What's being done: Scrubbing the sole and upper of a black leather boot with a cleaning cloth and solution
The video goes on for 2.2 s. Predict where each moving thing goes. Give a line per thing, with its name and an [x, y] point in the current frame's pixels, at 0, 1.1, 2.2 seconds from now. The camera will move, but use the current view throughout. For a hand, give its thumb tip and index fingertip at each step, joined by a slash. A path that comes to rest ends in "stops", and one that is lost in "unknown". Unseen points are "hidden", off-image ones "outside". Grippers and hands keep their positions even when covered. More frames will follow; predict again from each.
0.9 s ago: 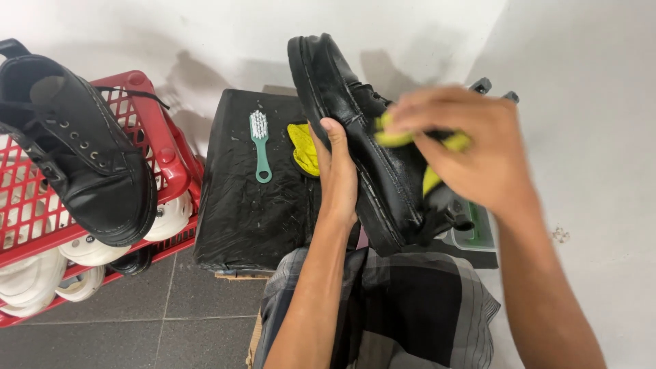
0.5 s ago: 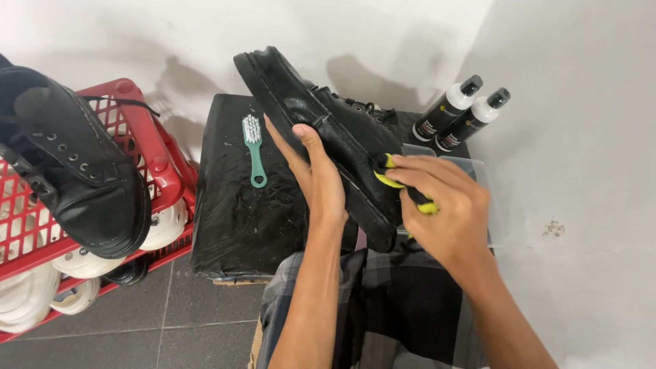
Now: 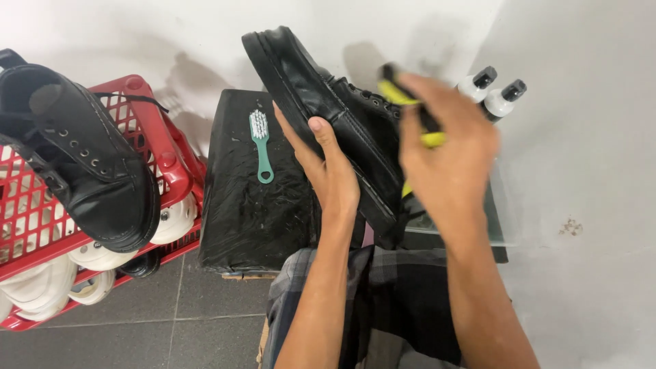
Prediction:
black leather boot: [348, 133] [361, 162] [340, 169]
yellow and black cleaning cloth: [418, 118] [382, 153] [353, 180]
left hand: [312, 123]/[273, 104] [329, 114]/[303, 128] [325, 135]/[298, 114]
right hand: [414, 106]/[403, 75] [352, 132]/[377, 157] [345, 203]/[357, 179]

